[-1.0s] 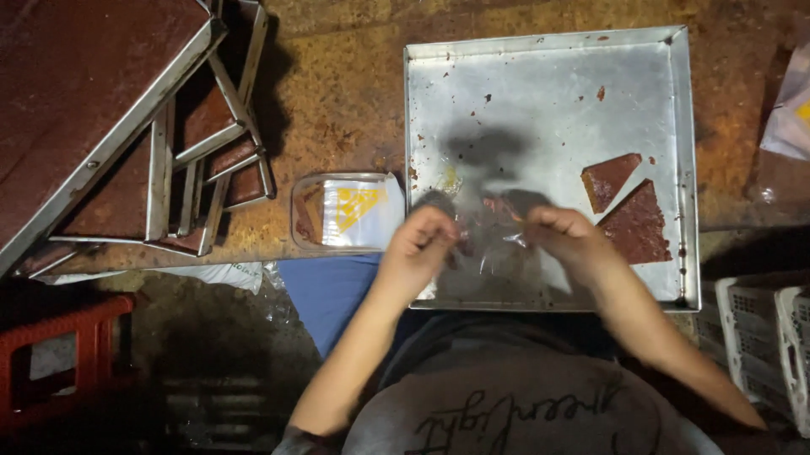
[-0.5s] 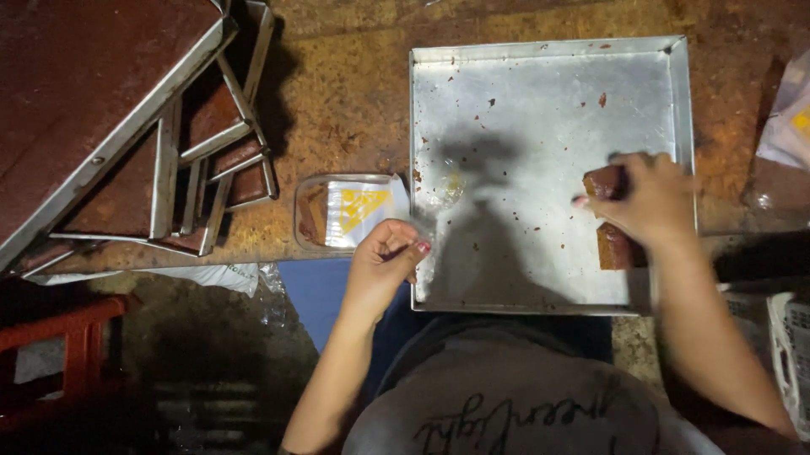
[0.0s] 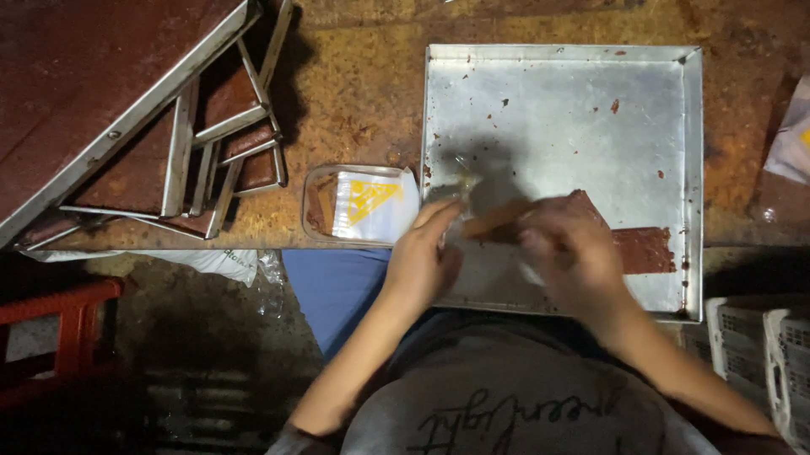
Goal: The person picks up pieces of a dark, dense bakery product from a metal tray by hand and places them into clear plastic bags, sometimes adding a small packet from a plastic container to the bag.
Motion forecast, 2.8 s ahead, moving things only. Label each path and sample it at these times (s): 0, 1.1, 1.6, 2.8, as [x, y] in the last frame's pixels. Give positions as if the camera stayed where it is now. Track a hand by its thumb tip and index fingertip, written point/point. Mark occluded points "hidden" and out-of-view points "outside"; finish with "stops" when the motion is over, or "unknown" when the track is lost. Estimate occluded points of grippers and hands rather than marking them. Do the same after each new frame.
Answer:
clear plastic bag with yellow print: [461, 202] [499, 226] [451, 222] hidden
left hand: [447, 243]/[467, 209] [487, 230]/[482, 225] [431, 207]/[418, 199] [391, 233]/[396, 222]
right hand: [522, 230]/[528, 213] [520, 227]/[521, 225] [581, 199]/[582, 205] [624, 263]/[629, 184]

